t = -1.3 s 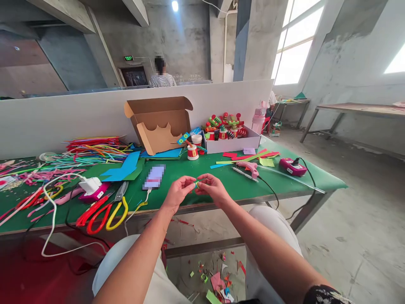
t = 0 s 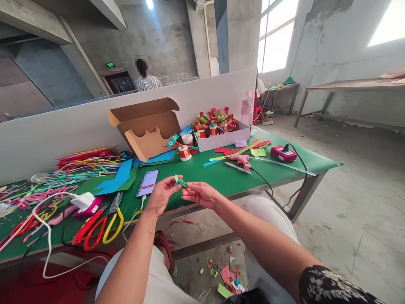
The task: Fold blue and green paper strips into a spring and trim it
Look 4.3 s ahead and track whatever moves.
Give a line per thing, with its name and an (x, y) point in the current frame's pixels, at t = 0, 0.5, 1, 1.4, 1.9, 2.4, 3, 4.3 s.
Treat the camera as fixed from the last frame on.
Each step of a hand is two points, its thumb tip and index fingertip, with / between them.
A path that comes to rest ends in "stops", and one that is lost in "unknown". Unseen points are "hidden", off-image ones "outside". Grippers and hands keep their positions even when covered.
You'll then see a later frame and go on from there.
small folded green and blue paper spring: (181, 182) (163, 144) (165, 130) (169, 135) (171, 136) (170, 135) (170, 135) (193, 164)
left hand: (183, 185)/(182, 178) (169, 144)/(163, 145) (168, 128)/(164, 127) (169, 132)/(166, 133) (170, 134)/(168, 134) (169, 133)/(167, 133) (170, 135)/(167, 135) (198, 165)/(197, 163)
right hand: (185, 183)/(185, 187) (185, 179)/(185, 186) (179, 190)/(185, 200) (180, 191)/(186, 204) (180, 191)/(187, 205) (180, 191)/(188, 204) (180, 192)/(186, 206) (197, 161)/(197, 165)

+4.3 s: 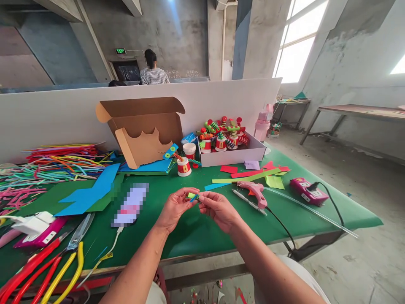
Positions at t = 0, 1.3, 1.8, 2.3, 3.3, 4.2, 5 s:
small folded green and blue paper spring: (193, 197) (196, 192) (196, 194) (197, 188) (191, 199) (195, 202) (196, 203)
scissors with red and yellow handles: (66, 258) (71, 254) (59, 261) (92, 242) (168, 198) (182, 201) (182, 204)
left hand: (200, 200)/(198, 194) (57, 262)/(56, 252) (44, 286)/(57, 262) unknown
right hand: (199, 196)/(197, 197) (197, 197)/(198, 192) (197, 196)/(198, 195) (200, 191)/(201, 190) (192, 203)/(192, 198) (194, 201)/(197, 197) (197, 201)/(199, 198)

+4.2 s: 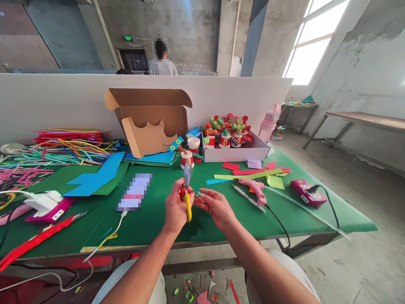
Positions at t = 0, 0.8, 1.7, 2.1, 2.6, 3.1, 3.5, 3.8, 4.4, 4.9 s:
small folded green and blue paper spring: (197, 194) (199, 195) (219, 182) (217, 181) (217, 181) (217, 182) (217, 182) (217, 181) (212, 183) (217, 177)
scissors with red and yellow handles: (187, 190) (187, 192) (193, 204) (192, 202) (193, 203) (194, 202) (194, 202) (194, 202) (186, 193) (191, 200)
left hand: (195, 193)/(190, 181) (203, 192)/(194, 182) (192, 205)/(195, 203) (194, 204)/(195, 204) (194, 206)/(196, 206) (194, 207)/(196, 206) (194, 207)/(197, 206) (194, 206)/(197, 206) (196, 196)/(192, 189) (186, 204)/(192, 198)
right hand: (197, 193)/(199, 190) (200, 193)/(202, 191) (218, 179)/(222, 179) (218, 179)/(221, 179) (217, 179)/(221, 180) (217, 180)/(221, 180) (217, 180)/(220, 180) (217, 180)/(220, 180) (214, 183)/(214, 178) (219, 179)/(220, 176)

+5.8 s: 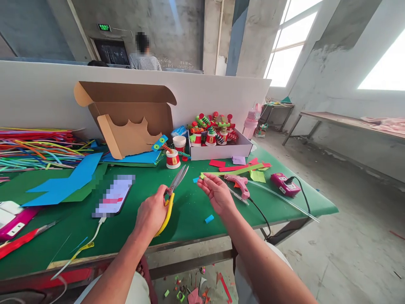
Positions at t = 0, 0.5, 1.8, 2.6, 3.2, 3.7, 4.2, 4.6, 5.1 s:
small folded green and blue paper spring: (202, 177) (202, 175) (202, 182) (184, 189) (178, 193) (179, 194) (181, 194) (182, 197) (180, 198)
scissors with red and yellow handles: (170, 194) (178, 199) (167, 199) (145, 208) stops
left hand: (167, 199)/(168, 194) (176, 202)/(180, 195) (166, 200)/(164, 199) (181, 196)/(183, 189) (181, 195)/(179, 194) (178, 198)/(180, 195) stops
right hand: (204, 176)/(206, 174) (204, 177)/(207, 175) (204, 176)/(203, 177) (188, 188)/(186, 189) (181, 194)/(179, 191) (176, 196)/(183, 190) (183, 192)/(187, 191) (183, 194)/(184, 194) (183, 195)/(183, 194)

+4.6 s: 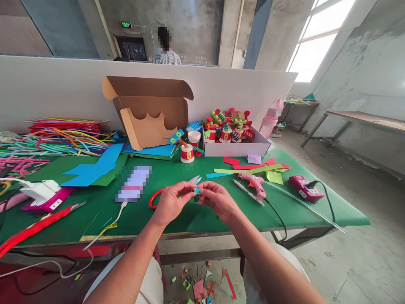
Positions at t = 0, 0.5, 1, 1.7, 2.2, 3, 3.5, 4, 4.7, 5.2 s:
small folded green and blue paper spring: (197, 192) (195, 192) (191, 188) (195, 186) (193, 187) (198, 188) (199, 189) (193, 187) (165, 176) (187, 190)
left hand: (196, 193)/(197, 189) (195, 192)/(198, 190) (193, 189)/(194, 191) (198, 188)/(194, 189) (200, 190)/(197, 191) (195, 189)/(197, 191) (196, 190)/(199, 192) (201, 190)/(197, 193) (173, 179)/(170, 179) (195, 194)/(192, 194)
right hand: (199, 189)/(199, 189) (199, 190)/(198, 189) (197, 195)/(197, 183) (196, 189)/(198, 188) (197, 190)/(200, 186) (198, 188)/(202, 184) (200, 187)/(204, 183) (198, 190)/(202, 185) (248, 175)/(247, 176) (261, 173)/(267, 183)

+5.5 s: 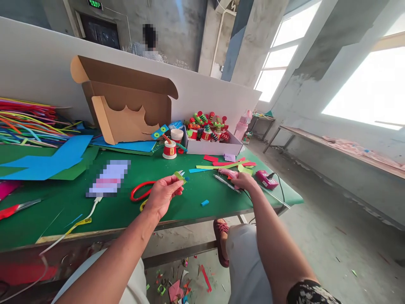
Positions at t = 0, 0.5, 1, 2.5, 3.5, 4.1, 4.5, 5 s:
small folded green and blue paper spring: (179, 177) (170, 174) (172, 176) (172, 177) (172, 177) (169, 175) (167, 173) (170, 175)
pink hot glue gun: (229, 175) (224, 164) (206, 174) (197, 181) (198, 180) (200, 177) (231, 167) (233, 169)
left hand: (188, 180)/(183, 182) (177, 176)/(173, 177) (179, 180)/(175, 181) (177, 180)/(174, 181) (178, 180)/(174, 181) (172, 179)/(172, 179) (169, 178)/(170, 177) (172, 181)/(173, 179)
right hand: (231, 180)/(231, 182) (227, 162)/(222, 163) (203, 180)/(203, 185) (197, 185)/(197, 183) (198, 185)/(199, 184) (201, 182)/(204, 187) (225, 170)/(228, 174) (226, 166)/(231, 174)

